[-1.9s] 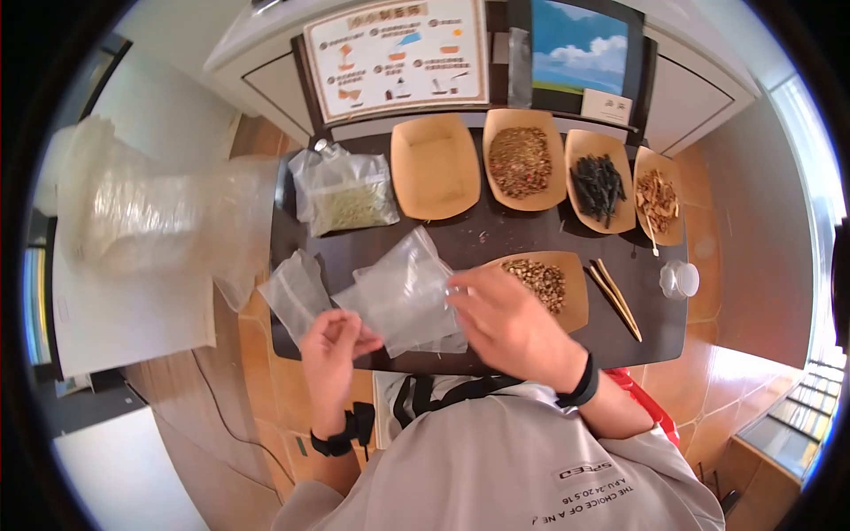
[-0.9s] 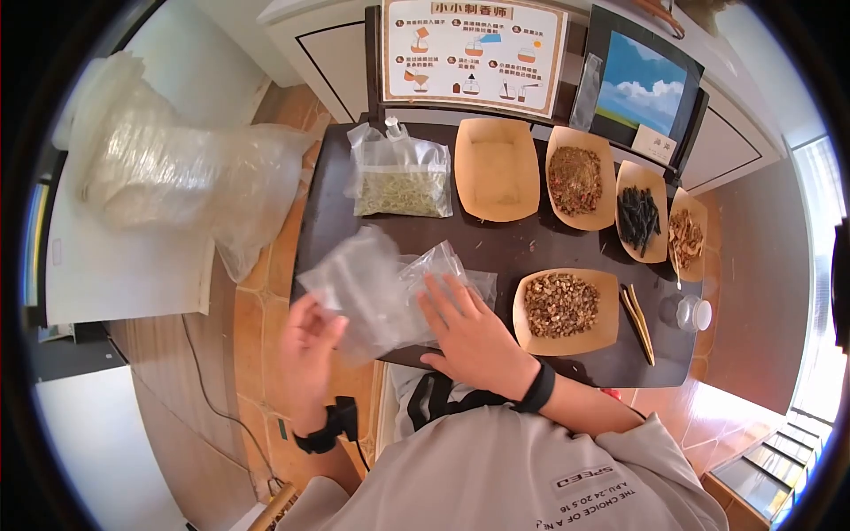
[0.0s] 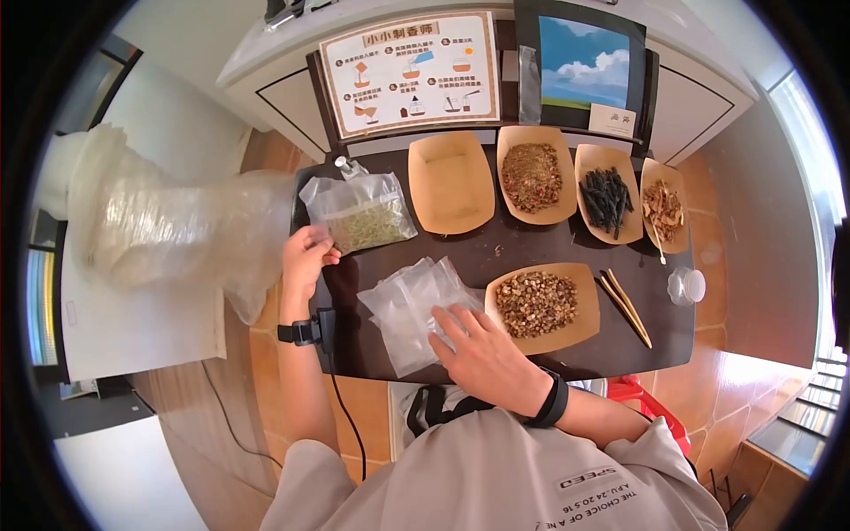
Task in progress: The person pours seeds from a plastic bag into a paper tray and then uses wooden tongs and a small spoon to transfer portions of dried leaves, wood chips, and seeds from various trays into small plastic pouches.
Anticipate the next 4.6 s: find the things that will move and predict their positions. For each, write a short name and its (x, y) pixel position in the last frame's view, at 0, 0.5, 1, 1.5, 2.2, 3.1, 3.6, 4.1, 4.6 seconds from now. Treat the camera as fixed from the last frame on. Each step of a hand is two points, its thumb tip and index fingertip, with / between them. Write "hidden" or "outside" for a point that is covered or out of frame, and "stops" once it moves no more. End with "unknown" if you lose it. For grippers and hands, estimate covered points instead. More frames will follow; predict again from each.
clear plastic herb bag: (360, 214) (339, 239) (399, 293) (386, 238) (417, 199) (427, 186) (426, 174) (429, 169) (421, 168)
left hand: (329, 240)/(330, 231) (305, 268)/(304, 260) (323, 303)/(309, 265) (344, 262)/(376, 232) (371, 194)/(382, 180) (404, 179)/(390, 172) (407, 166)/(382, 157) (411, 154)/(389, 145) (396, 156)/(379, 143)
right hand: (454, 358)/(444, 335) (450, 326)/(439, 279) (472, 305)/(482, 301) (449, 422)/(470, 412) (487, 485)/(500, 473) (521, 400)/(551, 396) (531, 379)/(561, 379) (535, 375)/(565, 375) (531, 367)/(557, 367)

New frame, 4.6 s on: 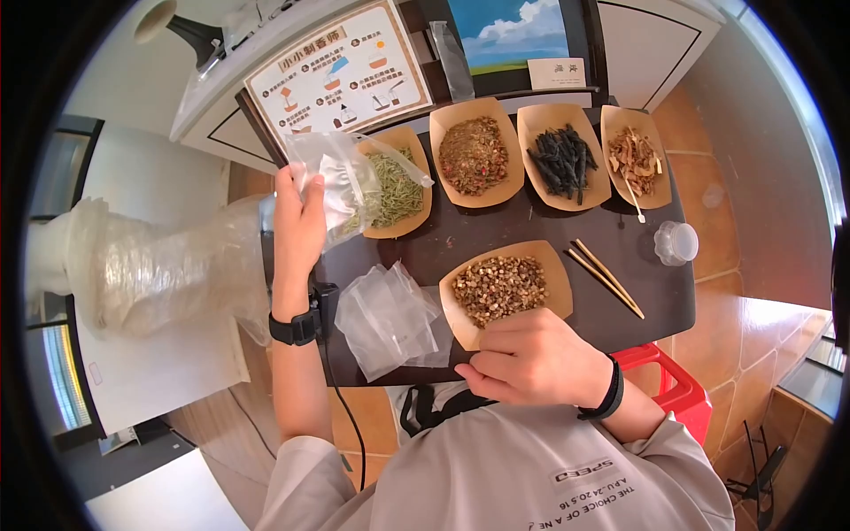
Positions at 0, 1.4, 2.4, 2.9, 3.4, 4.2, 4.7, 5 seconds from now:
clear plastic herb bag: (335, 186) (351, 153) (351, 157) (346, 148) (335, 170) (350, 244) (367, 322) (371, 311)
left hand: (317, 177)/(303, 167) (331, 136)/(315, 128) (330, 126)/(307, 131) (315, 126)/(297, 129) (297, 167)/(294, 167) (293, 257)/(290, 224) (354, 342)/(324, 318) (365, 334)/(349, 305)
right hand: (468, 372)/(500, 368) (471, 372)/(505, 370) (480, 369)/(514, 367) (486, 368)/(519, 366) (475, 365)/(509, 366) (409, 325)/(438, 227) (409, 336)/(398, 279) (403, 366)/(382, 339)

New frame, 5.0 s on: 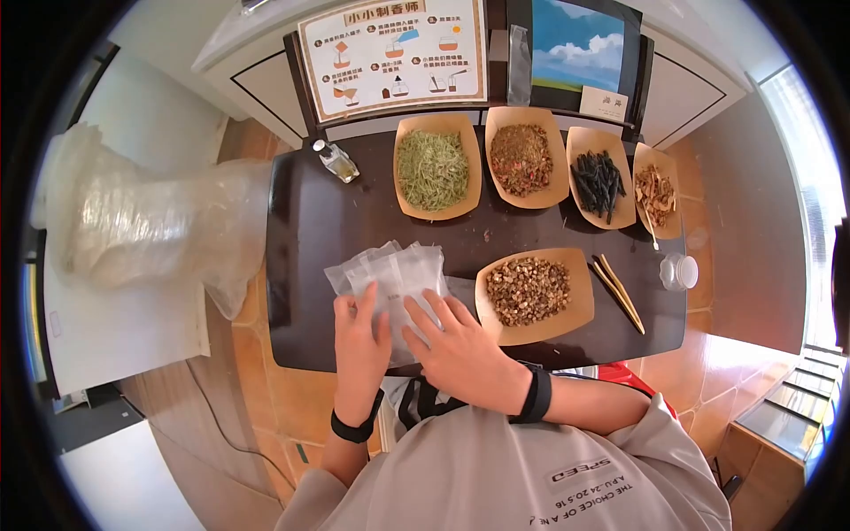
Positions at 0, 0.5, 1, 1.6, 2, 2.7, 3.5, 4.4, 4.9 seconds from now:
clear plastic herb bag: (402, 292) (392, 288) (392, 277) stops
paper tray of seeds: (533, 293) (533, 293) (533, 293) (530, 293) (530, 255) stops
left hand: (384, 317)/(372, 283) (357, 311)/(359, 274) (342, 297)/(335, 271) (355, 289)/(331, 270) (343, 279)/(322, 264) (539, 247)/(518, 202) (531, 252)/(512, 218) (522, 243)/(502, 208) (531, 326)/(531, 264)
right hand: (431, 354)/(413, 323) (424, 343)/(407, 315) (509, 349)/(493, 316) (588, 306)/(583, 325) (588, 276)/(582, 302) (593, 236)/(583, 203) (593, 240)/(586, 215) (594, 228)/(585, 216) (608, 236)/(596, 221)

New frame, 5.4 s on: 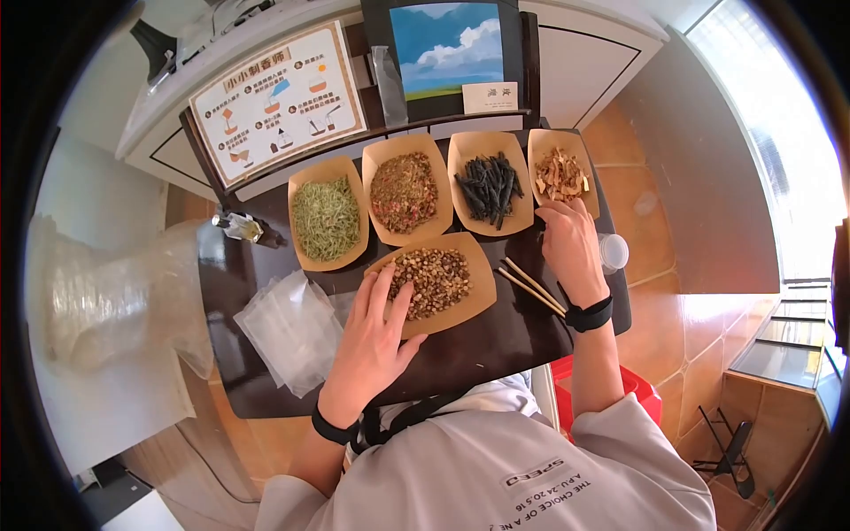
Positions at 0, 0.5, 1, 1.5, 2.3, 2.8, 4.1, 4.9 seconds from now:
clear plastic herb bag: (291, 331) (288, 325) (290, 337) (220, 356) (261, 379) (299, 362) (331, 401) (364, 347)
left hand: (418, 335)/(408, 285) (308, 350)/(276, 319) (277, 365)/(250, 341) (209, 385)/(205, 364) (235, 393)/(233, 401) (256, 382)/(258, 386) (289, 410)/(301, 393) (326, 298)/(362, 300)
right hand: (550, 228)/(542, 216) (533, 247)/(529, 237) (353, 371)/(341, 358) (353, 370)/(341, 353) (326, 391)/(310, 381) (372, 351)/(358, 334) (372, 411)/(347, 416) (345, 368)/(331, 351)

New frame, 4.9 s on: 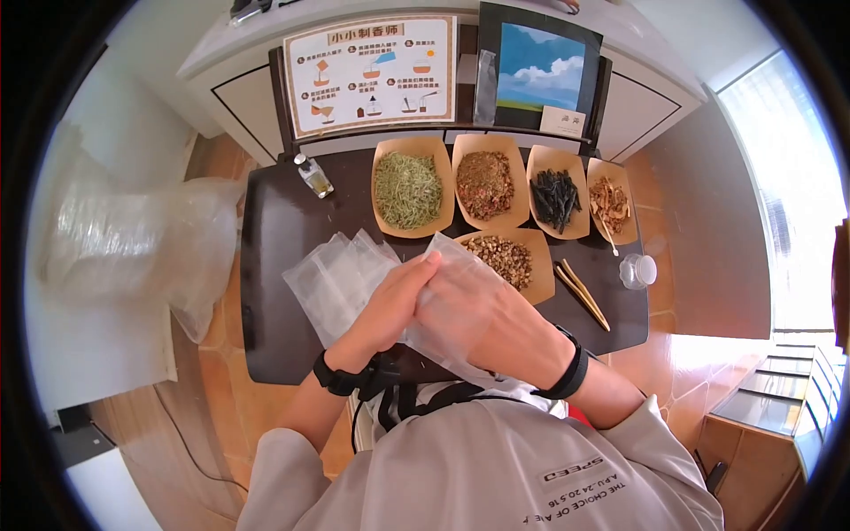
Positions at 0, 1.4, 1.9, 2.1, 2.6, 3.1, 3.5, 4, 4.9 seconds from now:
clear plastic herb bag: (458, 308) (361, 257) (327, 253) (324, 247) (322, 239) (337, 235) stops
wooden tongs: (582, 292) (582, 292) (582, 292) (582, 291) (468, 218) (450, 201) (437, 196) (454, 200) (461, 208)
left hand: (434, 253)/(460, 265) (335, 215)/(382, 215) (312, 210)/(354, 202) (305, 205)/(345, 195) (301, 201)/(341, 190) (309, 204)/(345, 193) (307, 204)/(345, 193) (307, 203)/(346, 191) (312, 201)/(353, 195)
right hand: (438, 326)/(432, 305) (396, 297)/(376, 267) (594, 308)/(597, 288) (602, 321)/(600, 301) (488, 240)/(486, 213) (464, 217)/(462, 192) (455, 212)/(452, 194) (472, 209)/(473, 200) (478, 218)/(481, 213)

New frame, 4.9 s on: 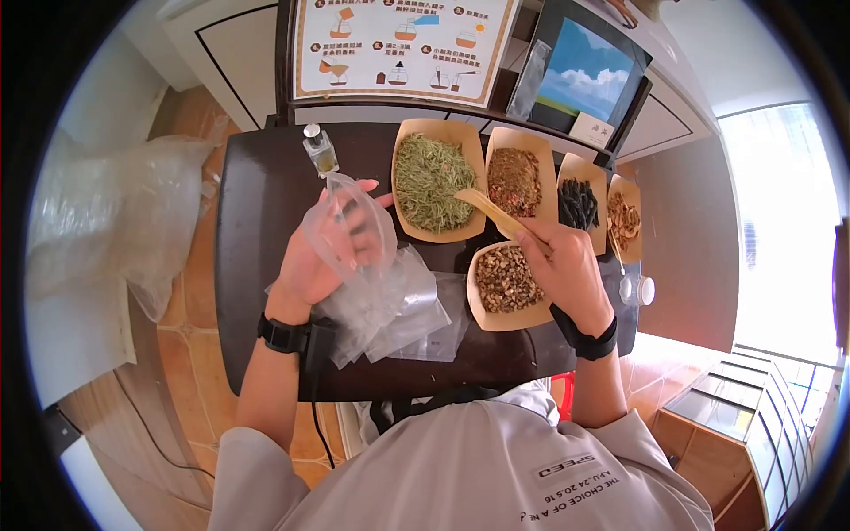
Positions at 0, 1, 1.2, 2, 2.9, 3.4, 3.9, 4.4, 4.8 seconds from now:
clear plastic herb bag: (351, 232) (363, 216) (368, 214) (369, 220) (369, 227) (373, 235) (367, 238) (372, 224) (374, 228)
wooden tongs: (501, 218) (500, 213) (508, 205) (526, 224) (476, 236) (486, 234) (464, 234) (487, 215) (448, 233)
left hand: (324, 188)/(374, 184) (329, 193)/(364, 190) (330, 193)/(365, 191) (327, 191)/(367, 186) (343, 204)/(372, 190) (341, 203)/(376, 190) (336, 191)/(383, 195) stops
right hand: (525, 236)/(525, 229) (520, 232)/(522, 233) (528, 224)/(529, 217) (545, 241)/(542, 225) (492, 257)/(502, 256) (502, 253)/(511, 263) (470, 256)/(485, 262) (502, 244)/(513, 251) (481, 267)/(486, 261)

